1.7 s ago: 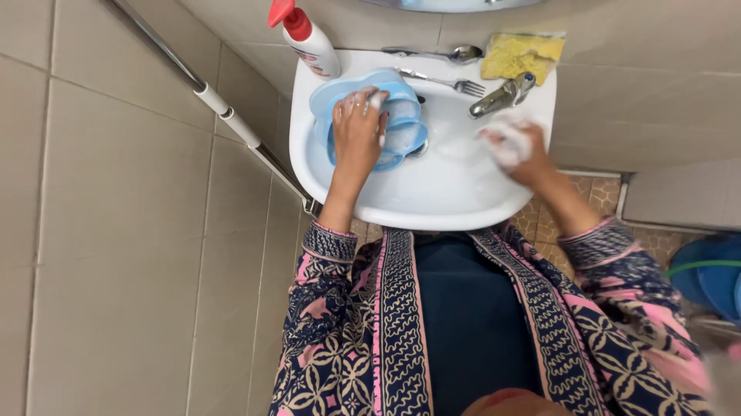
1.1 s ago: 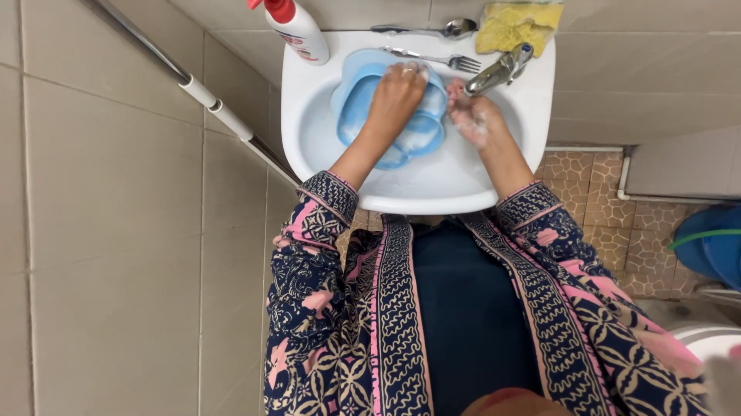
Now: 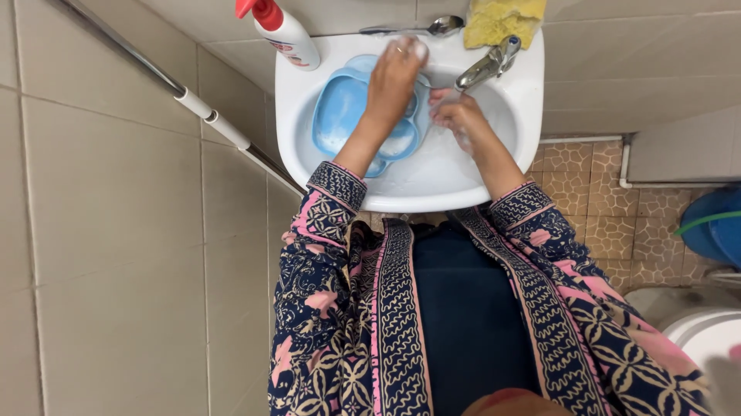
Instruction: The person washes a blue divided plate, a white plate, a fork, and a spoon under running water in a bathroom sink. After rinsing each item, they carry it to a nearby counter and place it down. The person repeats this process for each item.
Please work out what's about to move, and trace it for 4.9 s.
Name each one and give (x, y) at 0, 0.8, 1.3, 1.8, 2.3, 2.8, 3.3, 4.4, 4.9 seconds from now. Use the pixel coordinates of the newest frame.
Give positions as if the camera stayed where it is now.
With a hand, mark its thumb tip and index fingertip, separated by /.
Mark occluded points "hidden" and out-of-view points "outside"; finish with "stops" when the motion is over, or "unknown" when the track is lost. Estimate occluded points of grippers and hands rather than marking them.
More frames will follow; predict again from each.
blue divided plate: (364, 120) (364, 120) (364, 120) (411, 111) (412, 121) (418, 133) (418, 139) stops
pale translucent blue lid: (359, 69) (359, 69) (359, 69) (359, 69) (362, 103) (341, 117) (337, 126) stops
metal fork: (426, 64) (430, 72) (413, 68) (366, 34) stops
left hand: (415, 65)/(419, 55) (423, 91)/(432, 69) (409, 68)/(405, 66) (390, 64)/(388, 52) (341, 93)/(339, 98) (313, 93)/(312, 93) (414, 109)/(415, 94) (442, 92)/(437, 116) (437, 95)/(438, 117)
right hand: (437, 114)/(430, 96) (443, 90)/(447, 85) (434, 83)/(434, 72) (466, 108)/(461, 93) (456, 91)/(456, 88) (449, 98)/(456, 100) (449, 85)/(436, 84) (429, 90)/(432, 97) (429, 92)/(431, 101)

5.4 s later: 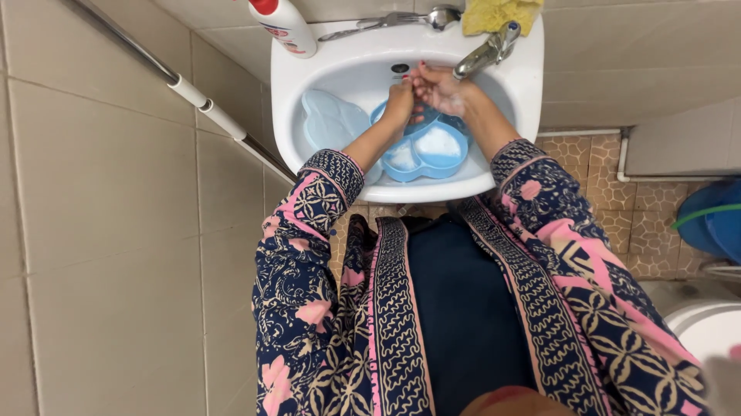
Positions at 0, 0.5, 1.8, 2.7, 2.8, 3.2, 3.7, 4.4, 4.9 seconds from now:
blue divided plate: (419, 141) (419, 141) (428, 121) (430, 127) (434, 124) (457, 140) (463, 140) (446, 136) (455, 139)
left hand: (406, 76)/(422, 88) (452, 96)/(460, 78) (395, 110)/(385, 105) (456, 138)/(458, 105) (461, 120)/(470, 93) (465, 88)/(472, 76) (435, 90)/(414, 96) (420, 106)/(403, 104) (450, 90)/(448, 84)
right hand: (417, 65)/(410, 76) (432, 95)/(441, 104) (480, 110)/(474, 96) (454, 96)/(453, 85) (469, 93)/(471, 77) (484, 125)/(516, 101) (491, 148)/(534, 127) (480, 137)/(507, 116) (496, 124)/(517, 113)

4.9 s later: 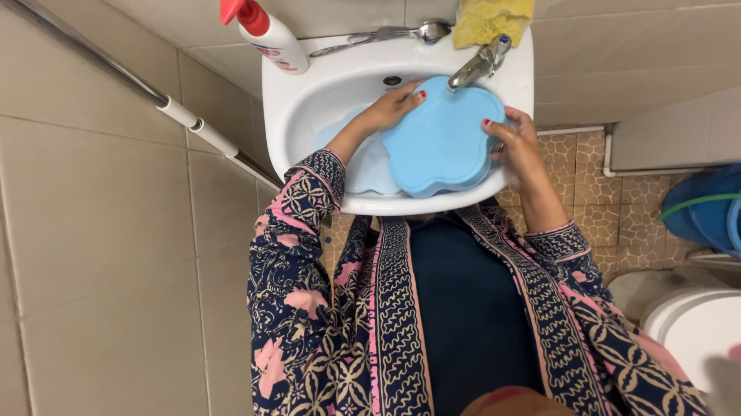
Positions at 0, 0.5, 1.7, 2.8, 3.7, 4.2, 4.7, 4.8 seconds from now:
blue divided plate: (442, 136) (445, 133) (433, 141) (370, 147) (419, 132) (403, 139) (396, 135) (394, 134)
left hand: (435, 88)/(433, 82) (427, 109)/(414, 110) (423, 96)/(411, 107) (364, 186)/(386, 170) (357, 136)/(330, 130) (375, 174)/(337, 134) (373, 177)/(331, 134) (370, 174)/(327, 136)
right hand: (482, 119)/(502, 108) (476, 156)/(484, 144) (486, 119)/(496, 108) (390, 76)/(417, 89) (462, 146)/(466, 119) (416, 140)/(422, 129) (409, 136)/(421, 112) (414, 135)/(418, 126)

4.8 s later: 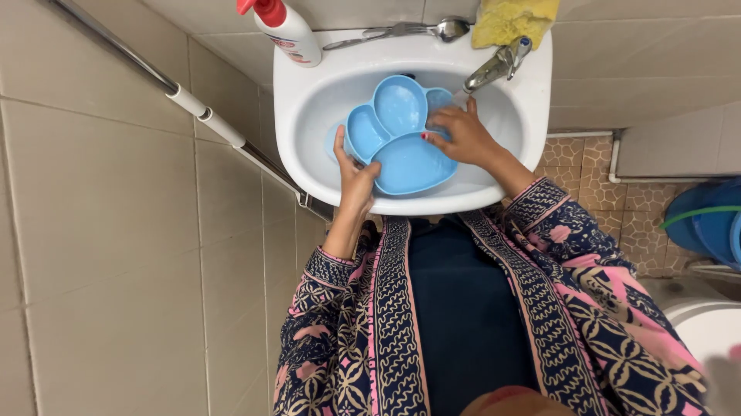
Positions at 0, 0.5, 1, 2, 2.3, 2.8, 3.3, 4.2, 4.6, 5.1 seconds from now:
blue divided plate: (404, 134) (420, 133) (409, 129) (417, 133) (418, 131) (406, 115) (395, 127) (417, 139) (415, 139) (409, 136)
left hand: (378, 173)/(336, 133) (417, 187)/(412, 148) (368, 142)/(342, 119) (376, 145)/(360, 134) (381, 146)/(366, 134) (418, 154)/(374, 129) (365, 123)/(328, 109) (379, 172)/(356, 124) (379, 173)/(357, 127) (422, 173)/(414, 144)
right hand: (424, 135)/(428, 127) (431, 102)/(427, 93) (455, 96)/(448, 102) (421, 138)/(445, 131) (409, 130)/(422, 93) (422, 105)/(417, 102) (431, 113)/(424, 96) (424, 122)/(428, 112) (420, 119)/(428, 120) (424, 109)/(436, 99)

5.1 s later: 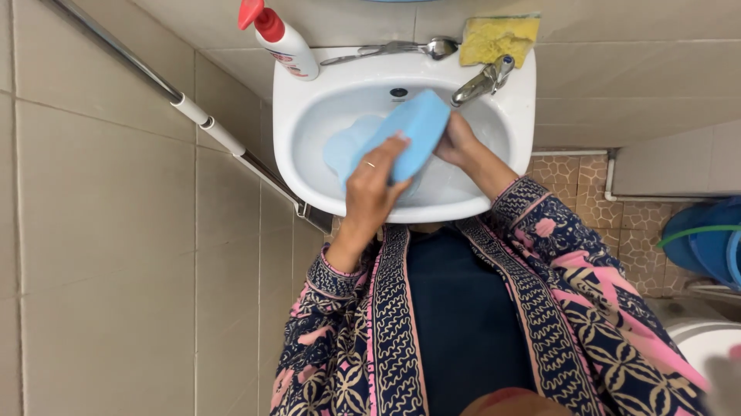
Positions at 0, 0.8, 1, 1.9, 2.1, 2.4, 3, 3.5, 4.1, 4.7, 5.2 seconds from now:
blue divided plate: (405, 138) (425, 147) (434, 150) (435, 148) (433, 148) (433, 148) (427, 138) (388, 135) (387, 128) (404, 147) (433, 148)
left hand: (416, 170)/(408, 141) (390, 125)/(391, 99) (437, 133)/(441, 121) (443, 110)/(444, 111) (436, 107)/(438, 111) (434, 106)/(436, 110) (417, 145)/(415, 127) (365, 131)/(341, 104) (370, 151)/(365, 122) (407, 176)/(411, 158) (449, 179)/(463, 147)
right hand: (421, 115)/(434, 106) (463, 135)/(460, 121) (472, 145)/(470, 129) (479, 157)/(479, 129) (480, 157)/(478, 129) (479, 158)/(476, 128) (472, 156)/(469, 121) (433, 110)/(422, 105) (480, 107)/(487, 108) (467, 101)/(454, 114) (477, 147)/(481, 125)

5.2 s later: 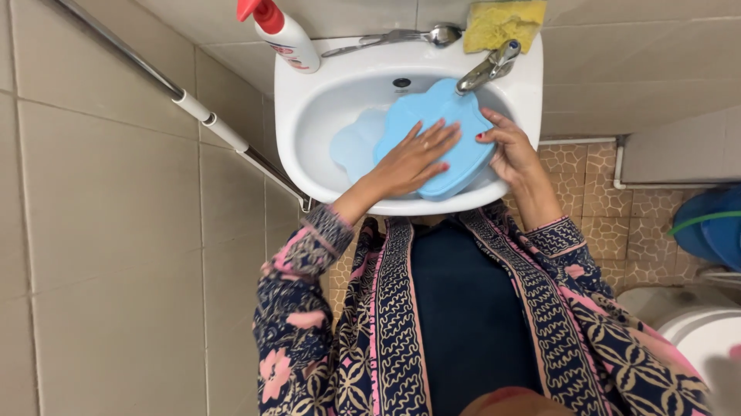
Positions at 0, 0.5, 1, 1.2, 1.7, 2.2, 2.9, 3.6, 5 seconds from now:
blue divided plate: (434, 138) (455, 142) (410, 131) (408, 138) (428, 131) (461, 136) (385, 123) (522, 69) outside
left hand: (451, 168)/(465, 135) (475, 110)/(467, 88) (414, 122)/(380, 89) (431, 164)/(429, 135) (427, 154)/(422, 124) (446, 141)/(447, 136) (372, 168)/(377, 132) (466, 127)/(439, 112) outside
right hand: (479, 136)/(484, 113) (486, 160)/(494, 134) (452, 105)/(444, 108) (433, 101)/(424, 100) (467, 117)/(474, 83) (495, 152)/(517, 118) (428, 98)/(422, 75) (591, 84)/(615, 40) outside

